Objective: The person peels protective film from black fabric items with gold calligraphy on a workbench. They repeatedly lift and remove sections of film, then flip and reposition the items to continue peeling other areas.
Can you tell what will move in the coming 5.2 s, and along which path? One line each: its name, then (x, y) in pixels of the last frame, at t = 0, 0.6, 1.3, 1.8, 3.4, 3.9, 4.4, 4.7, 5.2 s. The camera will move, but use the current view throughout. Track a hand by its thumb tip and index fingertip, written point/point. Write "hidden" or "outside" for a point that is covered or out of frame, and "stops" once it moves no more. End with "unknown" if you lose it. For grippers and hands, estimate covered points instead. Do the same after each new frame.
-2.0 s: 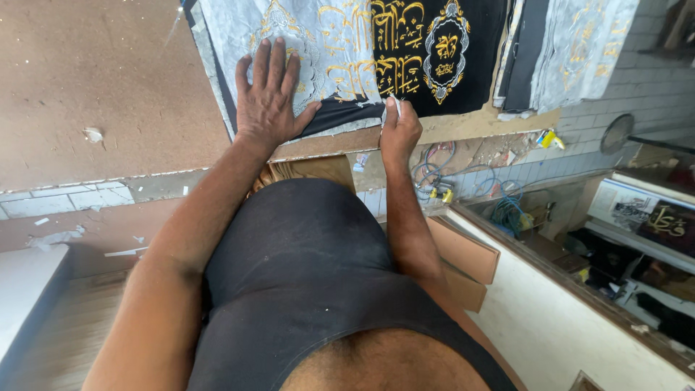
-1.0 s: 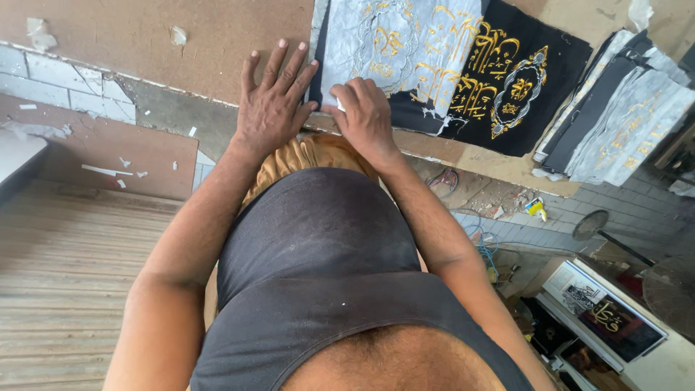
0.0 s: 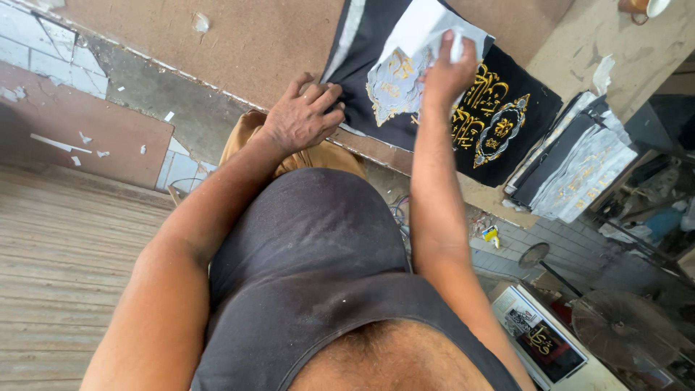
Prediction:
black fabric bundle with gold calligraphy: (447, 87) (450, 79) (430, 95) (440, 111) (426, 113) (426, 105) (415, 105) stops
white protective film sheet: (426, 38) (394, 2) (447, 35) (476, 52) (428, 32) (681, 39) hidden hidden hidden
left hand: (337, 124)/(337, 110) (353, 110)/(346, 92) (396, 80)/(381, 51) (426, 67)/outside (404, 72)/(396, 17) (425, 91)/(406, 18) (423, 93)/(403, 13) (424, 93)/(403, 13) (417, 98)/(401, 15)
right hand: (437, 35)/(444, 33) (384, 28)/(398, 7) (440, 38)/(482, 12) (484, 67)/(501, 58) (450, 48)/(460, 39) (662, 58)/(692, 55) outside (423, 53)/(441, 49) (494, 50)/(495, 52)

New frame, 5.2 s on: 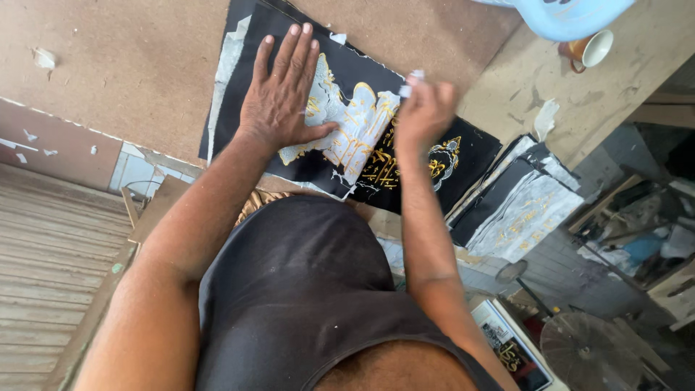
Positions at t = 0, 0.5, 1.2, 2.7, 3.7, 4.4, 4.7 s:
black fabric bundle with gold calligraphy: (361, 128) (368, 135) (368, 135) (368, 131) (380, 126) (366, 134) (368, 135)
left hand: (337, 130)/(313, 45) (333, 109)/(312, 49) (360, 179)/(376, 141) (204, 150)/(203, 129) (394, 186)/(406, 165) (430, 198)/(452, 181) (425, 199)/(446, 181)
right hand: (415, 84)/(416, 87) (445, 76)/(503, 58) (363, 197)/(364, 197) (328, 150)/(328, 149) (475, 183)/(478, 183) (457, 192)/(465, 193) (439, 204)/(465, 197)

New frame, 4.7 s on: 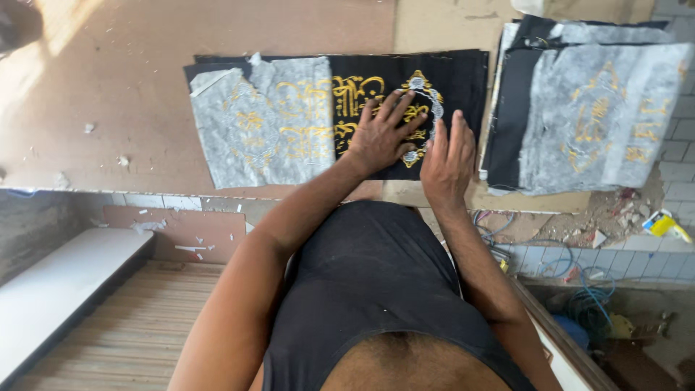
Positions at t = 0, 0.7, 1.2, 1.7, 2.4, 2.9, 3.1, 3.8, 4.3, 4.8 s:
black fabric bundle with gold calligraphy: (337, 119) (339, 112) (339, 112) (339, 112) (340, 115) (346, 120) (345, 123) (363, 125) (359, 128) (357, 129)
white protective film sheet: (264, 125) (264, 125) (264, 125) (307, 117) (309, 117) (321, 120) (328, 117) (324, 122) (331, 129) (434, 174)
left hand: (410, 148)/(421, 117) (141, 166)/(141, 156) (175, 177)/(175, 167) (205, 184)/(191, 163) (226, 185)/(212, 165) (244, 177)/(233, 158) (244, 177)/(233, 159) (294, 168)/(284, 133) (295, 172)/(288, 133) (299, 168)/(290, 128)
right hand: (426, 146)/(445, 121) (230, 189)/(224, 176) (219, 190)/(225, 174) (224, 177)/(229, 175) (231, 166)/(240, 152) (268, 147)/(272, 145) (317, 126)/(322, 124) (329, 158)/(333, 158) (336, 159)/(335, 151) (438, 176)/(440, 166)

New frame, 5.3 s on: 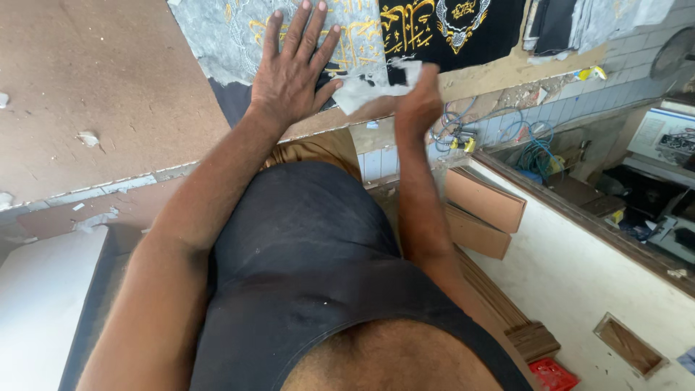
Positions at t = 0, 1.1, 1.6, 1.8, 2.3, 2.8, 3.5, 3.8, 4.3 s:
black fabric bundle with gold calligraphy: (375, 27) (365, 28) (326, 9) outside outside outside outside (269, 7) (267, 8)
white protective film sheet: (375, 87) (400, 109) (296, 152) (313, 172) outside outside outside outside outside
left hand: (342, 83)/(338, 28) (338, 87)/(332, 30) (288, 95)/(285, 68) (244, 107)/(233, 94) (226, 115)/(212, 107) (219, 40)/(177, 14) (273, 30)/outside (268, 30)/outside (261, 32)/outside
right hand: (416, 76)/(420, 73) (436, 105)/(441, 81) (340, 205)/(311, 199) (302, 120)/(323, 128) (193, 1)/(214, 4) outside outside outside outside

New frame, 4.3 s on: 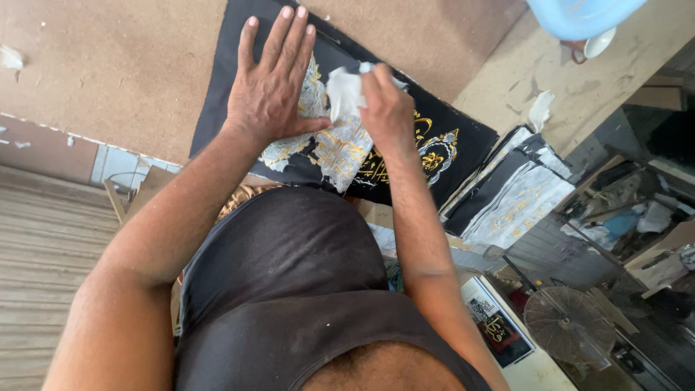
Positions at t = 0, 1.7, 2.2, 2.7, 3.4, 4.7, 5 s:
black fabric bundle with gold calligraphy: (353, 122) (378, 128) (377, 134) (401, 153) (403, 135) (292, 121) (52, 69)
white protective film sheet: (347, 92) (461, 111) (533, 112) hidden hidden hidden hidden
left hand: (335, 128)/(310, 25) (360, 119)/(336, 42) (359, 121)/(341, 40) (318, 97)/(310, 51) (279, 132)/(271, 87) (246, 141)/(243, 80) outside
right hand: (369, 93)/(378, 81) (461, 117)/(474, 102) (520, 123)/(545, 108) (526, 71)/(563, 67) (454, 181)/(473, 177) (265, 237)/(278, 206) (284, 179)/(312, 137)

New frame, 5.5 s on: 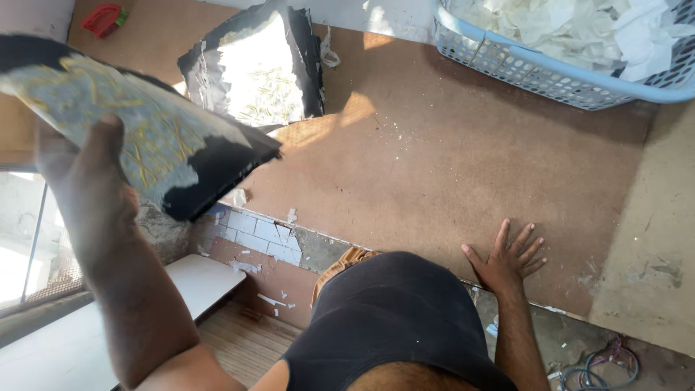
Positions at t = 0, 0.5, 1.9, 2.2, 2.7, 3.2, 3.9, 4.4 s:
black fabric bundle with gold calligraphy: (136, 125) (152, 12) hidden hidden hidden hidden hidden hidden
folded black fabric bundle covered in white film: outside outside outside outside outside (603, 241) (485, 220) (473, 214)
left hand: (116, 125)/(87, 94) (98, 11)/(62, 6) (432, 215)/(419, 203) (434, 228)/(421, 218) (599, 239)/(581, 217) (500, 235)/(496, 226) (421, 220)/(420, 212) (419, 226)/(430, 214)
right hand: (463, 250)/(509, 221) (463, 253)/(510, 226) outside outside outside (651, 295)/(667, 284) (531, 263)/(546, 244) (430, 239)/(460, 215)

